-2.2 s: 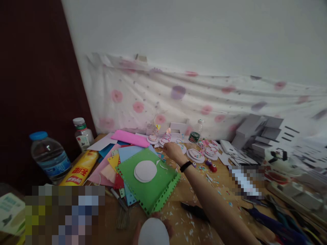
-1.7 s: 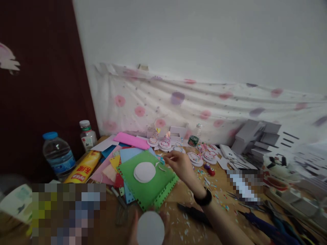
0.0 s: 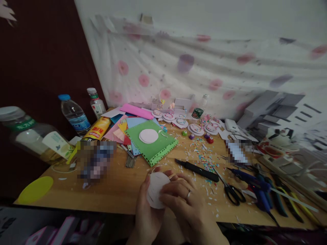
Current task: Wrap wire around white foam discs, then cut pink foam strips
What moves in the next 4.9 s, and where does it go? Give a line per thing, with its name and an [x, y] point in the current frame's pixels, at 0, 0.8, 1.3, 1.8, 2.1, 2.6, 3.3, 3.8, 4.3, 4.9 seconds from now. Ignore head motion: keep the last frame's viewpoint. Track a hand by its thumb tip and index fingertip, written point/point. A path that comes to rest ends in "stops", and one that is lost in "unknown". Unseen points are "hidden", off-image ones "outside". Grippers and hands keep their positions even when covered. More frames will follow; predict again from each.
white foam disc: [158, 190] [160, 188] [160, 194] [160, 192] [160, 192] [164, 193] [168, 195] [172, 196] [171, 190] [165, 191]
thin coiled white wire: [161, 185] [163, 184] [169, 187] [173, 191] [174, 192] [167, 191] [170, 193] [174, 194] [173, 189] [166, 189]
left hand: [150, 175]/[158, 169] [152, 174]/[158, 168] [153, 180]/[160, 173] [152, 177]/[161, 174] [151, 176]/[159, 173] [154, 172]/[159, 173] [162, 181]/[162, 167] [164, 186]/[164, 176] [160, 180]/[160, 172] [155, 181]/[154, 170]
right hand: [168, 197]/[159, 201] [171, 195]/[166, 195] [175, 186]/[175, 190] [170, 185]/[170, 183] [169, 183]/[170, 180] [170, 184]/[175, 195] [174, 180]/[177, 193] [179, 180]/[181, 193] [179, 177]/[180, 189] [176, 178]/[175, 194]

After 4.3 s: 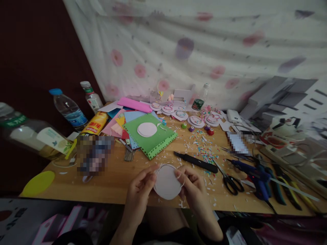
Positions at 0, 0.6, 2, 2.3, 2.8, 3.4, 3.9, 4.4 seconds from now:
white foam disc: [168, 182] [162, 183] [155, 188] [157, 184] [158, 182] [159, 188] [159, 192] [158, 188]
thin coiled white wire: [169, 181] [163, 182] [161, 188] [166, 187] [162, 192] [167, 195] [165, 201] [161, 188]
left hand: [157, 173]/[158, 165] [151, 174]/[152, 163] [140, 174]/[148, 167] [140, 174]/[147, 166] [141, 172]/[148, 168] [142, 178]/[152, 174] [145, 177]/[152, 182] [146, 173]/[153, 176]
right hand: [176, 170]/[177, 181] [172, 171]/[172, 185] [164, 175]/[164, 184] [166, 173]/[166, 182] [168, 173]/[164, 181] [171, 175]/[166, 185] [168, 179]/[165, 189] [167, 175]/[165, 184]

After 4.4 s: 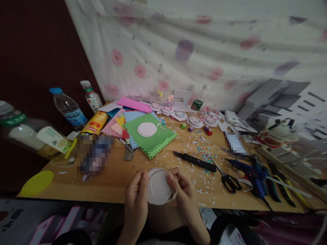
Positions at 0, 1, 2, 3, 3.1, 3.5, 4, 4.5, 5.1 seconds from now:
white foam disc: [159, 186] [157, 187] [154, 197] [156, 194] [156, 194] [154, 192] [156, 198] [153, 203] [156, 209]
thin coiled white wire: [162, 186] [159, 189] [152, 202] [158, 195] [156, 195] [151, 198] [149, 205] [152, 211] [153, 217]
left hand: [147, 172]/[154, 175] [144, 174]/[149, 174] [149, 176]/[152, 186] [149, 175]/[155, 184] [149, 175]/[155, 184] [143, 174]/[148, 177] [145, 178]/[150, 182] [151, 178]/[158, 181] [154, 181]/[160, 186]
right hand: [168, 174]/[166, 183] [165, 183]/[159, 179] [166, 189]/[154, 183] [162, 189]/[153, 180] [160, 193]/[153, 180] [162, 194]/[156, 181] [166, 197]/[159, 187] [162, 202]/[153, 192] [168, 204]/[161, 193]

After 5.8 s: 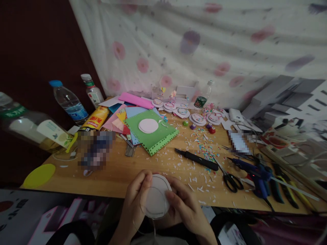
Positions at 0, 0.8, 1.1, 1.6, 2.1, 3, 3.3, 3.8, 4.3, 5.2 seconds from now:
white foam disc: [156, 196] [155, 195] [156, 196] [156, 193] [154, 188] [156, 188] [158, 188] [160, 184] [158, 180] [161, 173]
thin coiled white wire: [152, 203] [154, 206] [154, 207] [152, 201] [152, 199] [155, 198] [158, 196] [161, 192] [159, 182] [165, 174]
left hand: [152, 172]/[157, 175] [157, 173]/[157, 182] [155, 173]/[156, 182] [153, 171]/[155, 179] [151, 167]/[151, 177] [150, 168]/[151, 176] [150, 168]/[152, 177] [152, 166]/[157, 167] [150, 163]/[157, 162] [161, 183]/[164, 184]
right hand: [166, 190]/[155, 179] [165, 187]/[154, 182] [166, 188]/[155, 184] [167, 189]/[153, 184] [165, 182]/[152, 187] [167, 180]/[158, 189] [169, 179]/[160, 193] [171, 176]/[162, 189] [169, 172]/[166, 189] [172, 173]/[166, 181]

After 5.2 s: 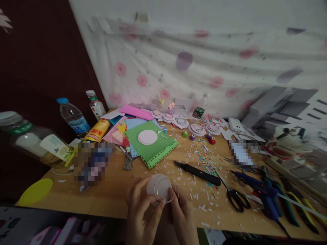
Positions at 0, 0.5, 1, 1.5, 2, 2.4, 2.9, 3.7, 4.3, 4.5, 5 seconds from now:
white foam disc: [159, 188] [150, 185] stops
thin coiled white wire: [163, 190] [144, 182] [148, 186] [148, 191] [142, 197] [143, 194] [155, 192] [161, 201] [163, 196] [162, 196] [158, 200]
left hand: [159, 199]/[161, 201] [144, 180]/[146, 182] [151, 186]/[153, 190] [150, 187]/[153, 190] [155, 194]/[156, 194] [154, 192]/[156, 191] [159, 197]/[164, 198] [160, 201]/[161, 219] [155, 202]/[160, 202] [154, 206]/[161, 203] [151, 208]/[154, 205]
right hand: [170, 188]/[164, 198] [174, 179]/[169, 183] [159, 185]/[157, 198] [157, 196]/[151, 198] [160, 201]/[156, 199] [158, 199]/[153, 199] [167, 188]/[165, 192] [162, 196]/[163, 198] [162, 190]/[165, 195] [159, 191]/[162, 194] [155, 196]/[157, 198]

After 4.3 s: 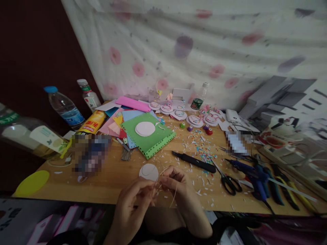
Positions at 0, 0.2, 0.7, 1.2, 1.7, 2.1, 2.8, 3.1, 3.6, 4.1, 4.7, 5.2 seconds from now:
thin coiled white wire: [161, 184] [160, 184] [157, 187] [154, 190] [143, 187] [141, 188] [142, 192] [154, 186] [147, 178] [145, 184] [144, 178] [148, 171]
left hand: [154, 190]/[159, 189] [153, 194]/[160, 190] [149, 195]/[152, 193] [146, 196]/[147, 195] [143, 199]/[143, 200] [134, 196]/[136, 202] [140, 188]/[139, 197] [148, 188]/[147, 193] [142, 188]/[145, 193] [143, 194]/[144, 201] [140, 184]/[139, 193] [143, 180]/[147, 182]
right hand: [160, 179]/[163, 182] [157, 179]/[160, 182] [153, 184]/[156, 185] [150, 187]/[154, 189] [147, 189]/[149, 195] [144, 192]/[146, 195] [149, 190]/[144, 193] [155, 181]/[155, 189] [149, 182]/[151, 190] [148, 186]/[151, 195] [145, 180]/[146, 188] [152, 173]/[153, 186]

